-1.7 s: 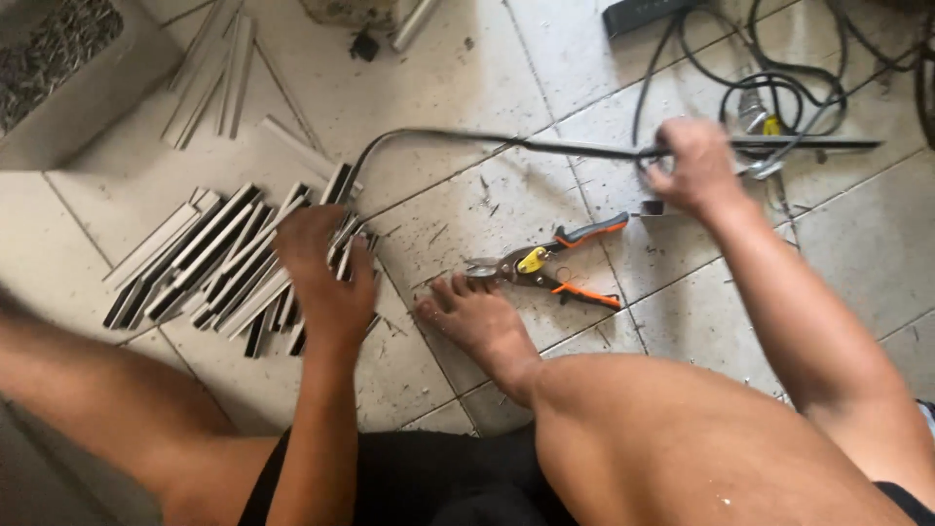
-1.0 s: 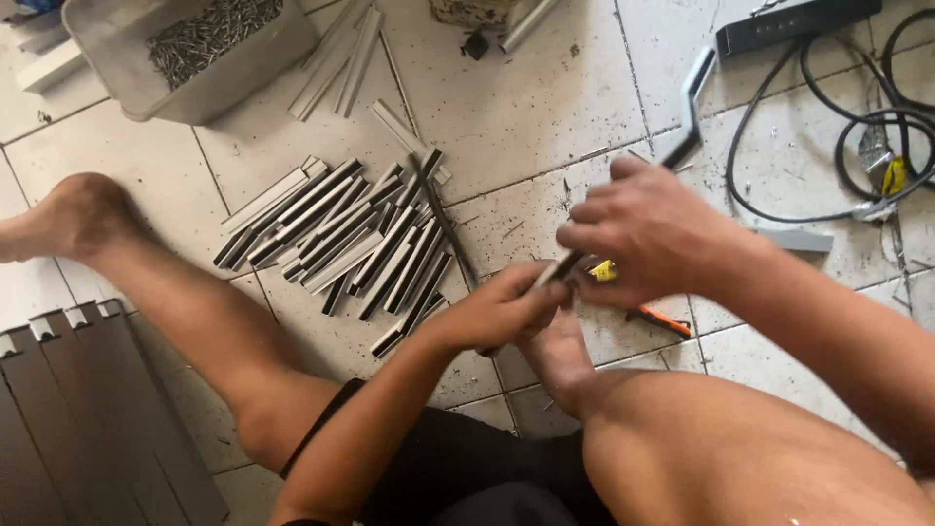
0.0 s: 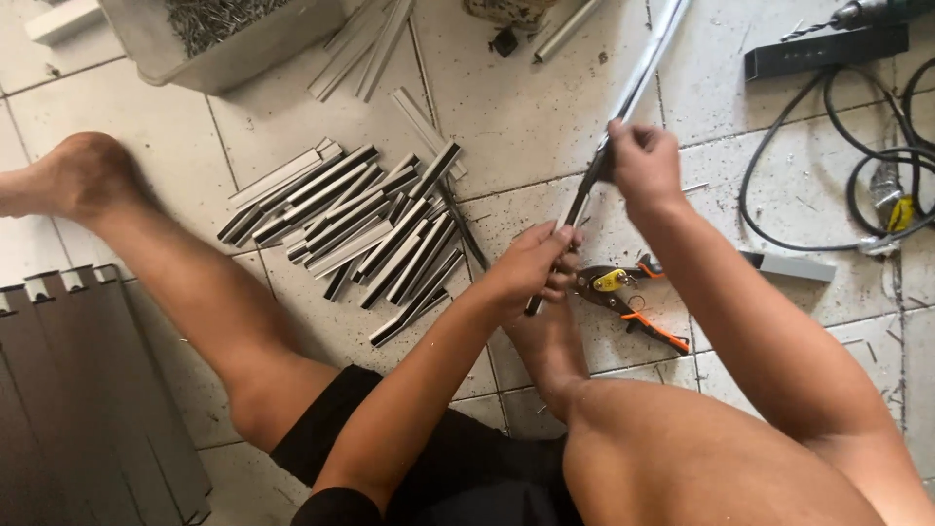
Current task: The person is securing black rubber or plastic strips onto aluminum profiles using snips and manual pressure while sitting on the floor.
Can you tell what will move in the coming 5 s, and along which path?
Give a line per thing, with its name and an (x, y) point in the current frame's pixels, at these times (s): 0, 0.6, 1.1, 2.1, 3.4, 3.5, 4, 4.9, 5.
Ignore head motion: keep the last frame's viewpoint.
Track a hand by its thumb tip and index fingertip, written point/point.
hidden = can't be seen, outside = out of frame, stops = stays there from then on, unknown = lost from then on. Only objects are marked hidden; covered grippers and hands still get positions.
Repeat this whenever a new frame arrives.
long black rubber strip: (596, 168) (592, 137) (558, 169) (531, 176) (529, 209) (529, 210) (530, 209) (539, 179) (545, 181)
short aluminum profile: (564, 241) (553, 215) (508, 236) (514, 249) (527, 237) (530, 237) (535, 232) (497, 229) (492, 228)
left hand: (566, 225)/(577, 242) (552, 226)/(563, 240) (506, 246)/(514, 264) (513, 259)/(521, 283) (522, 238)/(533, 265) (523, 236)/(535, 263) (529, 233)/(539, 261) (496, 223)/(517, 237) (487, 217)/(510, 226)
right hand: (610, 118)/(607, 137) (580, 135)/(586, 145) (571, 158)/(555, 157) (541, 174)/(538, 179) (547, 203)/(556, 215) (549, 204)/(558, 214) (553, 199)/(560, 212) (639, 335)/(640, 233) (643, 321)/(649, 241)

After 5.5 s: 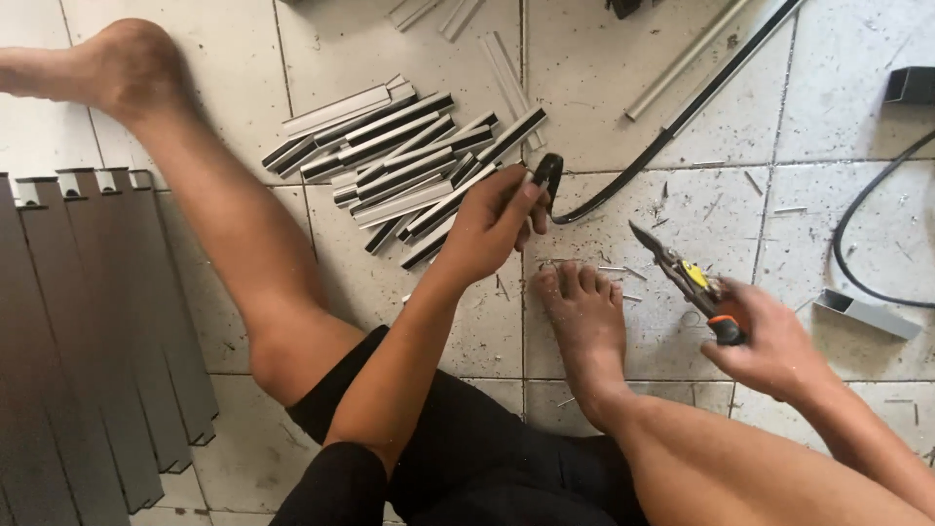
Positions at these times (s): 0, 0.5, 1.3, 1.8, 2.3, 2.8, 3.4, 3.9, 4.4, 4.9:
orange-handled snips: (697, 283) (628, 256) (627, 249) (710, 414) hidden hidden hidden hidden hidden hidden
long black rubber strip: (621, 183) (620, 178) (625, 171) (626, 196) (626, 196) (626, 196) (626, 196) (627, 175) (644, 180) (660, 233)
short aluminum profile: (523, 197) (527, 214) (527, 229) (517, 247) (470, 252) (533, 129) (439, 157) hidden hidden hidden
short aluminum profile: (691, 108) (691, 108) (691, 108) (691, 108) (691, 108) (691, 108) (691, 108) (691, 108) (680, 141) (692, 178)
medium aluminum profile: hidden hidden hidden (806, 42) (806, 42) (806, 42) (806, 42) (806, 42) (797, 72) (784, 111)
left hand: (534, 189)/(544, 201) (540, 209)/(546, 225) (538, 223)/(544, 242) (533, 240)/(556, 232) (479, 261)/(493, 235) (552, 134)/(571, 120) (463, 170)/(476, 148) (600, 196)/(597, 181) (626, 219)/(616, 201) (693, 225)/(698, 234)
right hand: (715, 350)/(724, 281) (662, 324)/(649, 244) (662, 299)/(669, 229) (659, 405)/(669, 386) outside (819, 114)/(820, 95) (751, 115)/(745, 105) (744, 108)/(747, 105) (692, 127)/(667, 144) (741, 135)/(691, 121)

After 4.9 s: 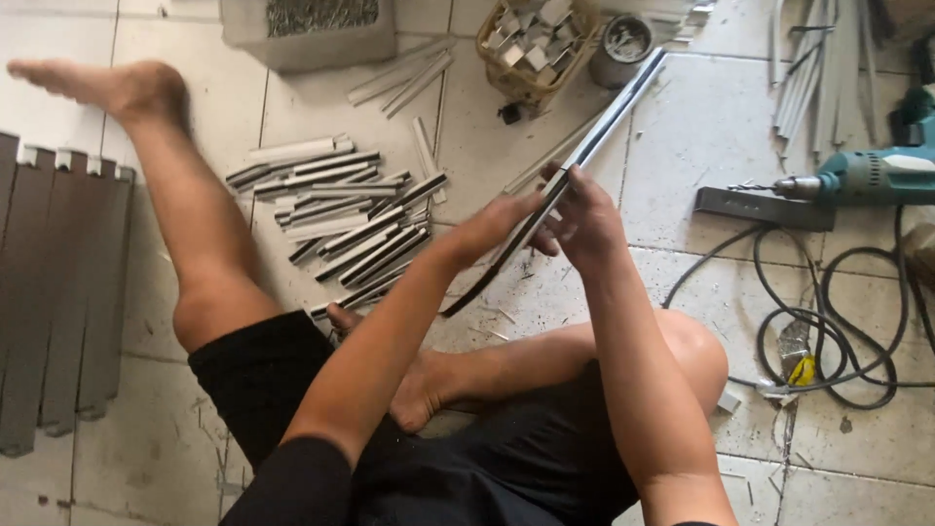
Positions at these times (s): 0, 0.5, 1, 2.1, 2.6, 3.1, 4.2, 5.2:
long black rubber strip: (533, 222) (594, 185) (573, 164) (563, 147) (557, 154) (569, 152) (579, 144) (540, 119)
short aluminum profile: (554, 190) (514, 233) (496, 222) (504, 205) (501, 204) (504, 209) (501, 223) (485, 255)
medium aluminum profile: (589, 143) (677, 113) (630, 112) stops
long aluminum profile: (636, 85) (729, 56) (701, 68) stops
left hand: (542, 202)/(555, 223) (534, 217)/(524, 239) (522, 203)/(513, 226) (502, 207)/(500, 229) (504, 209)/(503, 231) (500, 210)/(502, 235) (505, 216)/(505, 238) (500, 230)/(513, 234)
right hand: (578, 165)/(557, 162) (646, 140)/(637, 141) (608, 140)/(612, 146) (529, 184)/(536, 185) (525, 186)/(530, 186) (528, 195)/(535, 196) (533, 205)/(540, 202) outside

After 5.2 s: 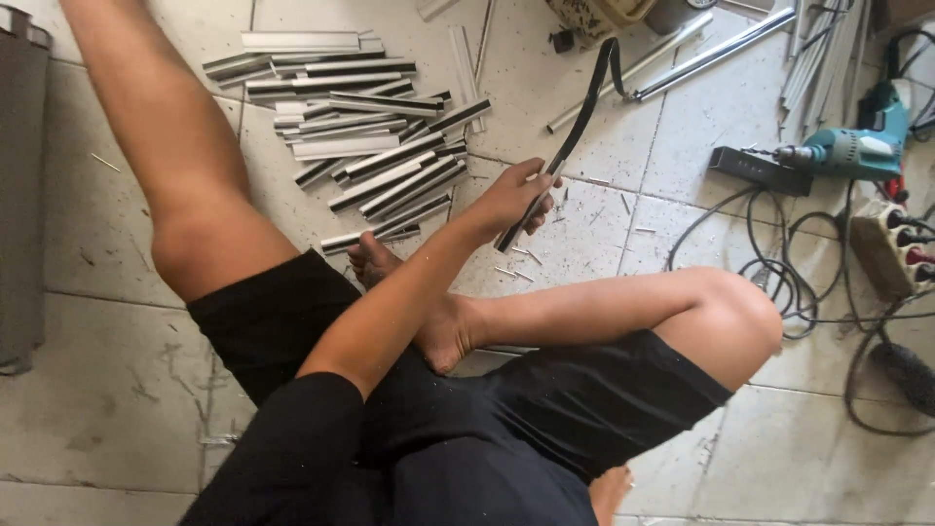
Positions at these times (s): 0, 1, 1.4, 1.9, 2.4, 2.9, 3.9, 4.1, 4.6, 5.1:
orange-handled snips: hidden (567, 169) (550, 153) (551, 163) (550, 163) (553, 183) stops
long black rubber strip: (608, 51) (561, 56) (552, 54) (537, 72) (556, 88) (556, 88) (567, 158) (575, 157) (676, 96) (662, 119)
short aluminum profile: (535, 202) (474, 109) (474, 98) (484, 112) (450, 86) (418, 97) (401, 132) stops
medium aluminum profile: (675, 76) (675, 76) (675, 76) (675, 76) (675, 76) (675, 76) (608, 117) (616, 101) (643, 93) (587, 165)
long aluminum profile: (754, 35) (754, 35) (754, 35) (754, 35) (754, 35) (754, 35) (731, 44) (746, 24) outside (892, 17)
left hand: (547, 174)/(558, 181) (481, 100)/(494, 102) (481, 84)/(495, 82) (487, 102)/(498, 102) (450, 66)/(460, 40) (419, 77)/(433, 56) (541, 181)/(553, 166) (543, 191)/(548, 180) (662, 118)/(639, 136) (603, 160)/(591, 190)
right hand: (609, 507)/(613, 499) (571, 253)/(579, 208) (557, 225)/(567, 176) (558, 215)/(573, 193) (567, 226)/(596, 165) (593, 156)/(608, 111) (634, 107)/(606, 124) (645, 97)/(633, 93) (685, 102)/(673, 92) (702, 84)/(686, 81)

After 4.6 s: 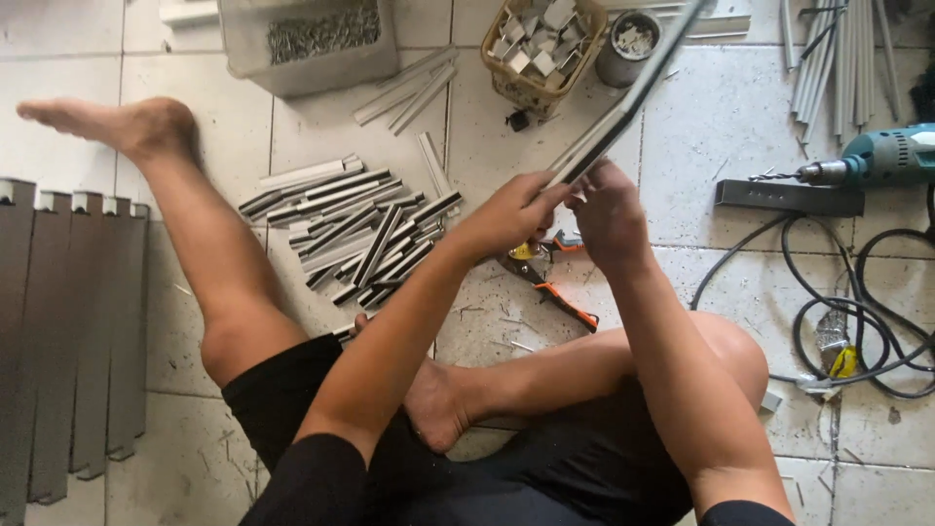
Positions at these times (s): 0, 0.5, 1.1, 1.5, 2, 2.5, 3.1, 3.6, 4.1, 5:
long black rubber strip: (584, 164) (599, 180) (613, 167) (597, 152) (610, 144) (628, 140) (627, 141) (634, 142) (639, 144) (579, 173)
medium aluminum profile: (573, 164) (545, 230) (541, 236) (554, 210) (564, 216) (562, 240) (554, 256) (553, 264) (551, 288) (531, 269)
long aluminum profile: (665, 51) (664, 80) (661, 101) (623, 90) stops
left hand: (566, 187)/(563, 203) (547, 228)/(542, 256) (543, 246)/(538, 270) (540, 229)/(542, 253) (554, 242)/(557, 264) (560, 267)/(560, 288) (551, 293)/(549, 314) (549, 303)/(544, 323) (547, 326)/(544, 345) (528, 284)/(536, 310)
right hand: (601, 165)/(588, 159) (635, 140)/(622, 140) (658, 137)/(634, 143) (600, 158)/(594, 163) (617, 149)/(611, 154) (631, 146)/(624, 150) (635, 144)/(626, 148) (641, 140)/(633, 145) (650, 142)/(640, 147) (580, 199)/(569, 216)

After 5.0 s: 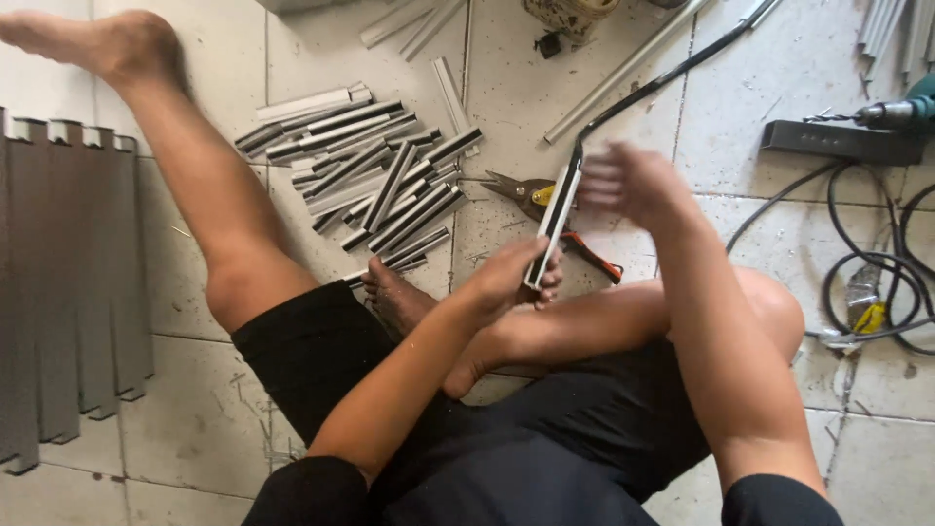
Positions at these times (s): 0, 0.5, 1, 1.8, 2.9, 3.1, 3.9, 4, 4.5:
long black rubber strip: (614, 108) (602, 107) (593, 111) (606, 114) (612, 109) (614, 105) (603, 115) stops
medium aluminum profile: (557, 219) (558, 207) (562, 192) (567, 206) stops
left hand: (546, 234)/(554, 263) (543, 216)/(550, 250) (541, 214)/(545, 247) (546, 222)/(550, 255) stops
right hand: (609, 139)/(594, 159) (586, 156)/(591, 157) (592, 146)/(590, 153) (595, 150)/(590, 157) (598, 141)/(593, 159) (600, 140)/(594, 158) (596, 147)/(590, 166) stops

